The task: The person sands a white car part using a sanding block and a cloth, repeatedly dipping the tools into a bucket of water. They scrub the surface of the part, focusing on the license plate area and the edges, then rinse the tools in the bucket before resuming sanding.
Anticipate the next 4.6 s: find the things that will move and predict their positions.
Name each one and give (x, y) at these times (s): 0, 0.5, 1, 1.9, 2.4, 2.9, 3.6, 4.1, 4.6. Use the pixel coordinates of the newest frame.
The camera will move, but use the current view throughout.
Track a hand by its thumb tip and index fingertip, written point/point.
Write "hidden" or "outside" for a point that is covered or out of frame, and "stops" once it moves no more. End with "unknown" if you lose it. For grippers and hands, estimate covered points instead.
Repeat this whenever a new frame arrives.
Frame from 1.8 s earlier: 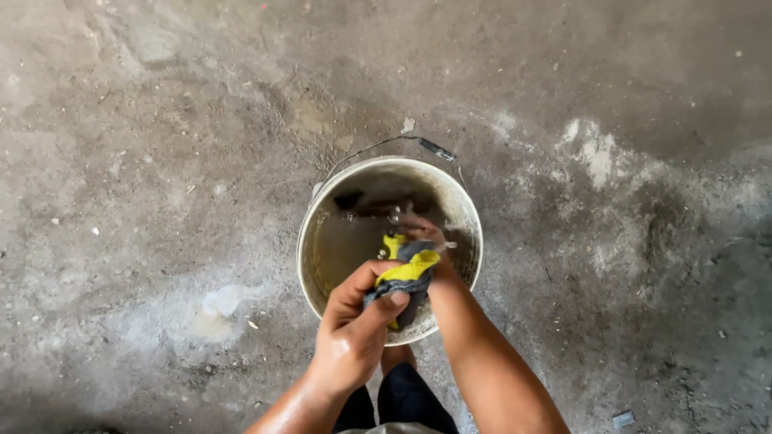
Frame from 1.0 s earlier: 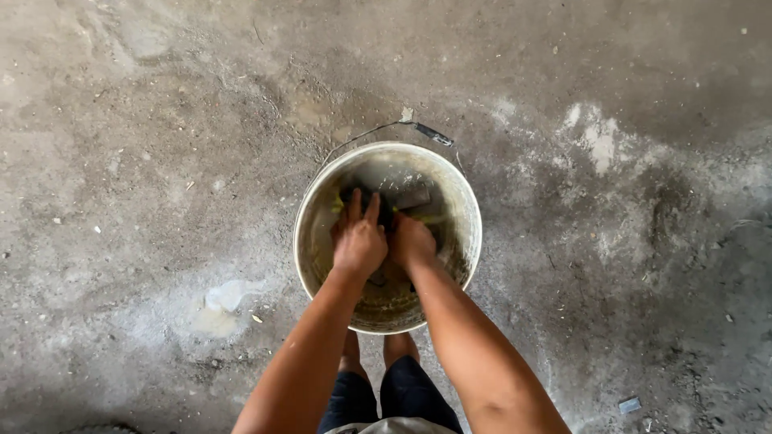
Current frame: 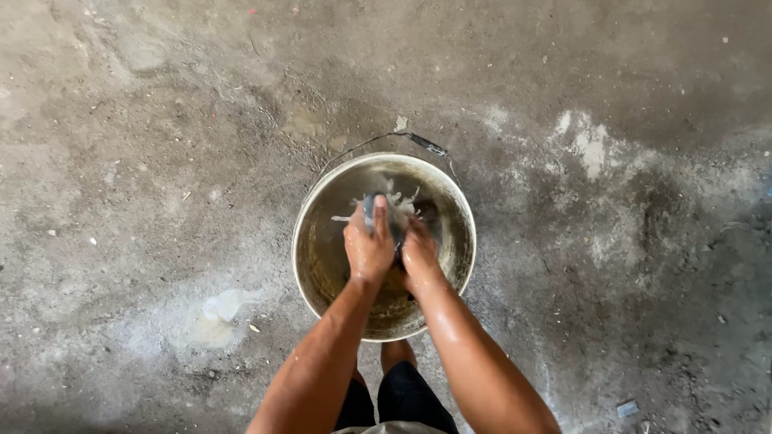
yellow and gray cloth: (386, 219) (375, 209) (389, 223) (399, 255) (392, 248) (403, 237) (396, 204) (351, 217) outside
sanding block wrapped in sandpaper: hidden hidden hidden hidden hidden (357, 234) (346, 223) (325, 214) outside
left hand: (381, 198)/(384, 211) (363, 210)/(348, 211) (383, 210)/(386, 206) (386, 254)/(390, 236) (396, 270)/(394, 255) (375, 260)/(375, 243) (346, 225)/(348, 216) (336, 215)/(339, 209) outside
right hand: (402, 216)/(394, 214) (384, 212)/(395, 202) (410, 202)/(404, 199) (404, 240)/(392, 235) (429, 241)/(407, 240) (417, 231)/(424, 226) (395, 201)/(414, 190) (363, 226)/(370, 205) outside

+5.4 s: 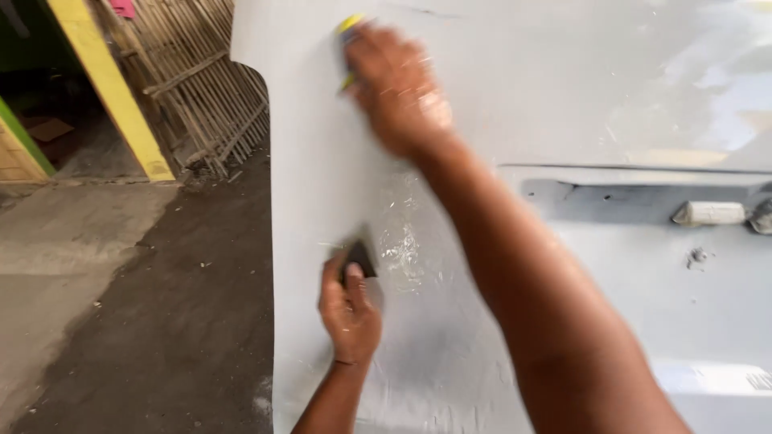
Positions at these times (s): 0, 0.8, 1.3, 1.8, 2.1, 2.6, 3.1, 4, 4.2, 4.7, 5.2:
yellow and gray cloth: (351, 51) (586, 162) outside outside (614, 259) outside (492, 400) (331, 415) outside outside outside
sanding block wrapped in sandpaper: (356, 259) (547, 152) (596, 148) (561, 142) (572, 155) (563, 164) (544, 188) outside outside outside hidden
left hand: (361, 268)/(360, 250) (529, 163)/(546, 140) (581, 157)/(604, 136) (538, 161)/(566, 143) (551, 168)/(578, 150) (536, 188)/(568, 166) (523, 208)/(549, 184) outside outside outside outside
right hand: (356, 94)/(352, 47) (596, 202)/(599, 165) outside outside (623, 292)/(627, 259) outside outside/(509, 415) outside outside outside outside

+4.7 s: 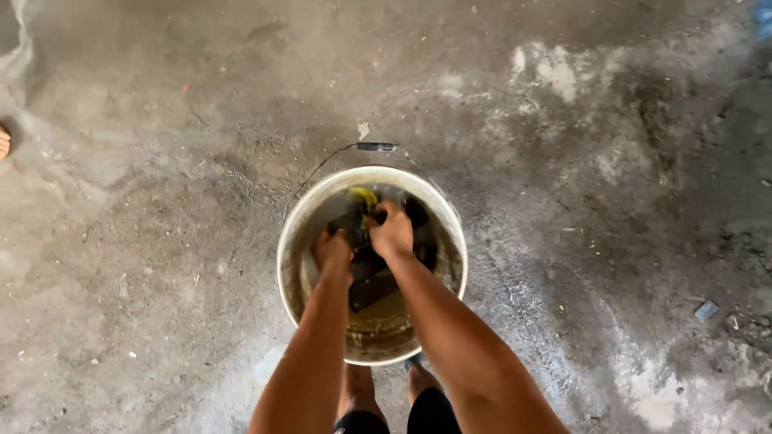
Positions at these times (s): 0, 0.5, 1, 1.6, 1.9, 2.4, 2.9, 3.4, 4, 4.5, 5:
yellow and gray cloth: (363, 211) (359, 235) (379, 230) (420, 219) outside hidden hidden hidden hidden hidden hidden
sanding block wrapped in sandpaper: (338, 229) hidden hidden (352, 206) outside hidden hidden hidden hidden hidden hidden
left hand: (340, 230)/(335, 228) (333, 236)/(324, 226) (354, 222)/(350, 224) (388, 222)/(388, 202) outside unknown
right hand: (366, 220)/(375, 209) (361, 220)/(371, 213) (381, 246)/(382, 236) (427, 211)/(434, 196) unknown

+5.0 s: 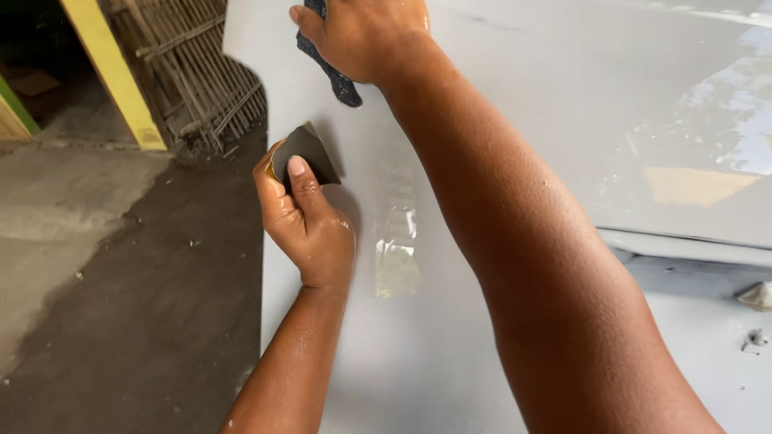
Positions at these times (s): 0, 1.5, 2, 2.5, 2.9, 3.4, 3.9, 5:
yellow and gray cloth: (326, 58) (369, 117) (286, 404) (451, 167) (647, 363) (513, 250) (408, 309) outside
sanding block wrapped in sandpaper: (304, 157) (244, 228) (250, 298) (356, 284) (398, 295) (403, 328) (346, 391) outside
left hand: (294, 163)/(296, 146) (236, 232)/(237, 208) (237, 301)/(242, 277) (350, 290)/(355, 266) (394, 303)/(400, 280) (392, 341)/(391, 313) (340, 401)/(341, 375) outside
right hand: (294, 22)/(319, 7) (337, 157)/(344, 101) (320, 430)/(290, 407) (458, 218)/(460, 169) (622, 400)/(635, 355) (471, 296)/(504, 232) (418, 343)/(398, 302) outside

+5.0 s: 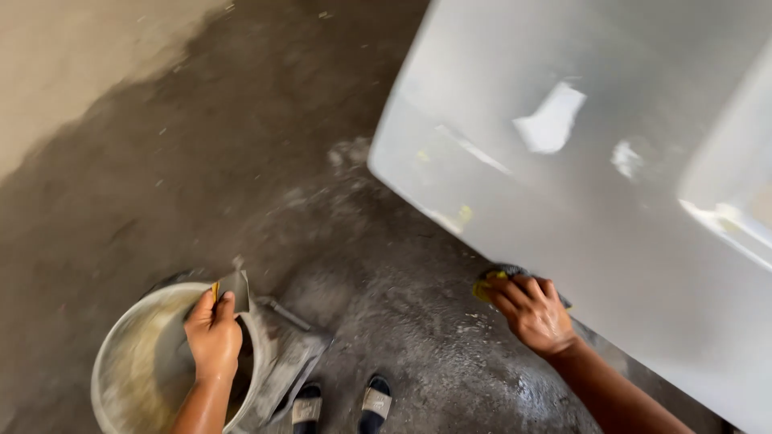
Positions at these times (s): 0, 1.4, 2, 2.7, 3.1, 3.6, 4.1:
yellow and gray cloth: (501, 282) (246, 303) (260, 328) (250, 338) (235, 315) (624, 50) outside
sanding block wrapped in sandpaper: (232, 292) (240, 337) hidden hidden hidden (496, 98) outside
left hand: (234, 292)/(236, 288) (239, 331)/(238, 332) (244, 334)/(246, 333) (232, 330)/(235, 330) (226, 319)/(230, 312) (480, 109)/(489, 108) (706, 1)/outside
right hand: (510, 306)/(481, 290) (237, 303)/(246, 290) (259, 329)/(263, 315) (259, 336)/(267, 315) (247, 297)/(262, 283) (633, 58)/(701, 8) outside

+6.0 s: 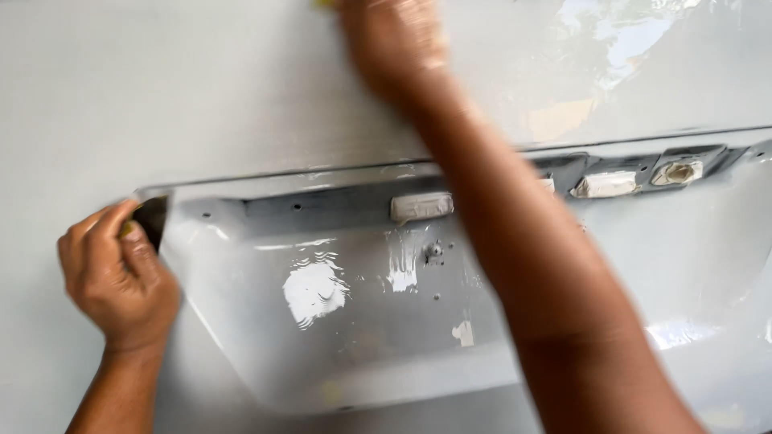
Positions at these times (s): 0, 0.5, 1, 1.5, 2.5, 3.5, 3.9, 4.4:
yellow and gray cloth: (326, 5) (435, 25) outside (139, 37) (473, 240) (699, 235) (443, 343) (360, 381)
sanding block wrapped in sandpaper: (150, 221) (215, 159) (190, 119) (195, 149) (367, 212) (389, 219) (347, 277) (175, 423)
left hand: (124, 228)/(131, 212) (200, 162)/(189, 132) (179, 124)/(160, 96) (187, 143)/(168, 135) (356, 209)/(350, 207) (378, 222)/(377, 222) (323, 281)/(323, 279) (169, 422)/(155, 425)
right hand: (308, 21)/(312, 8) (407, 64)/(410, 19) outside (180, 90)/(131, 32) (499, 267)/(477, 236) (656, 257)/(690, 224) (466, 365)/(453, 339) (345, 418)/(348, 385)

